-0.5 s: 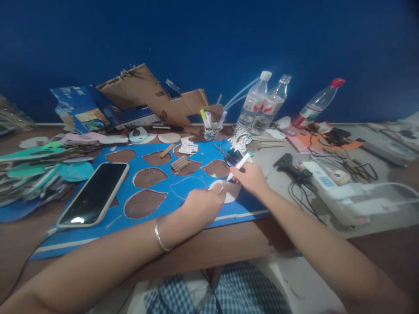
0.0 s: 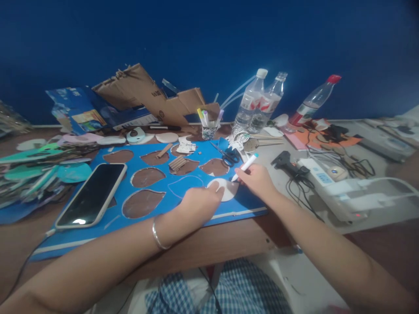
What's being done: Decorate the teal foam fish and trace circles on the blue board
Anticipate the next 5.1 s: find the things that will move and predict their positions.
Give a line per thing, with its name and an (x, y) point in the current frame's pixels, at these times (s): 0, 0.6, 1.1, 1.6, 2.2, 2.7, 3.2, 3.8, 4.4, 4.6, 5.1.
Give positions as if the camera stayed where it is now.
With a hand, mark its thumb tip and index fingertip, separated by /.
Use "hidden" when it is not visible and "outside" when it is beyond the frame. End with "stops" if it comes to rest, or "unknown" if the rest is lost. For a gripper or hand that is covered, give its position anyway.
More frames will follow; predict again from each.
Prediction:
white marker with teal end: (245, 167) (254, 165) (231, 216) (225, 219) (237, 218) (250, 213) (258, 205) (260, 192) (264, 184) stops
left hand: (207, 200)/(219, 191) (207, 199)/(219, 192) (209, 190)/(217, 194) stops
right hand: (237, 170)/(238, 177) (246, 167)/(249, 177) (222, 211)/(217, 209) (220, 211)/(212, 207) (228, 212)/(223, 211) (238, 210)/(234, 208) (244, 204)/(242, 201) (248, 193)/(247, 195) (251, 182)/(249, 184) stops

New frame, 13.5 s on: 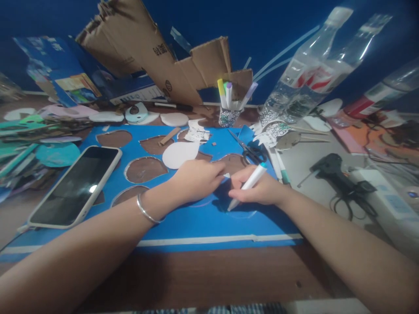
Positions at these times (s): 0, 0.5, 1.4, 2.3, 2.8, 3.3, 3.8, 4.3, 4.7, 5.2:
white marker with teal end: (247, 186) (248, 185) (247, 187) (250, 188) (249, 187) (250, 186) (258, 180) (316, 138) (312, 201) (306, 201)
right hand: (230, 196)/(246, 199) (231, 197)/(248, 199) (231, 198)/(246, 200) (234, 200)/(252, 200) (234, 200)/(250, 200) (234, 199)/(251, 200) (241, 193)/(257, 194) (313, 122)/(281, 141) (282, 191)/(286, 197) (281, 191)/(284, 202)

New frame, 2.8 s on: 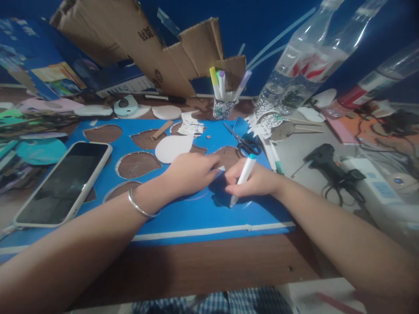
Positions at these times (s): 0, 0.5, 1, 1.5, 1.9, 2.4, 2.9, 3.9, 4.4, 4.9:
white marker with teal end: (243, 179) (244, 178) (251, 171) (308, 126) (304, 190) (299, 191) (298, 191) (297, 194) (288, 184) (284, 177)
left hand: (219, 170)/(215, 166) (219, 169)/(216, 165) (219, 170)/(215, 166) (219, 169)/(212, 169) (217, 167)/(213, 167) (217, 167)/(212, 167) (217, 166)/(213, 167) (214, 169)/(213, 163) (214, 167)/(211, 163) (213, 162)/(210, 158)
right hand: (228, 192)/(244, 192) (228, 191)/(245, 191) (235, 185)/(250, 185) (305, 109)/(273, 130) (276, 181)/(279, 187) (274, 182)/(277, 193) (274, 183)/(276, 193) (275, 180)/(265, 182) (275, 169)/(262, 179) (271, 162)/(260, 172)

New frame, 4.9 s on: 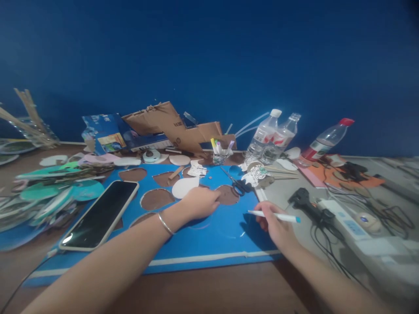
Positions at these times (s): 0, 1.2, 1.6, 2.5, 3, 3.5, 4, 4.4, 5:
white marker with teal end: (275, 216) (260, 193) (259, 192) (264, 197) (266, 201) (266, 202) (266, 203) (266, 205) (267, 207)
left hand: (219, 203)/(216, 200) (213, 191)/(210, 192) (214, 191)/(210, 192) (215, 192)/(212, 192) (217, 186)/(211, 186) stops
right hand: (263, 204)/(257, 212) (251, 184)/(246, 192) (250, 184)/(245, 193) (249, 196)/(253, 200) (250, 196)/(256, 206) (249, 198)/(256, 208) (250, 200)/(257, 210) (248, 202)/(257, 211) (248, 203)/(257, 213)

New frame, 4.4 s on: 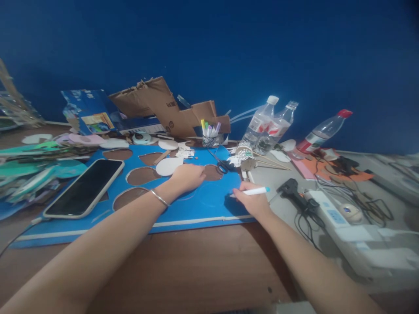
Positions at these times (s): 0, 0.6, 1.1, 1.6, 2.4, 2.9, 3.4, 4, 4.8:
white marker with teal end: (252, 192) (252, 195) (252, 197) (250, 198) (258, 187) (243, 219) (237, 220) (237, 220) (244, 217)
right hand: (234, 189)/(242, 198) (234, 190)/(242, 200) (234, 192)/(243, 201) (232, 195)/(241, 203) (242, 182)/(244, 193) (227, 210)/(230, 218) (223, 209)/(224, 217) (224, 209)/(226, 219) (229, 206)/(233, 216)

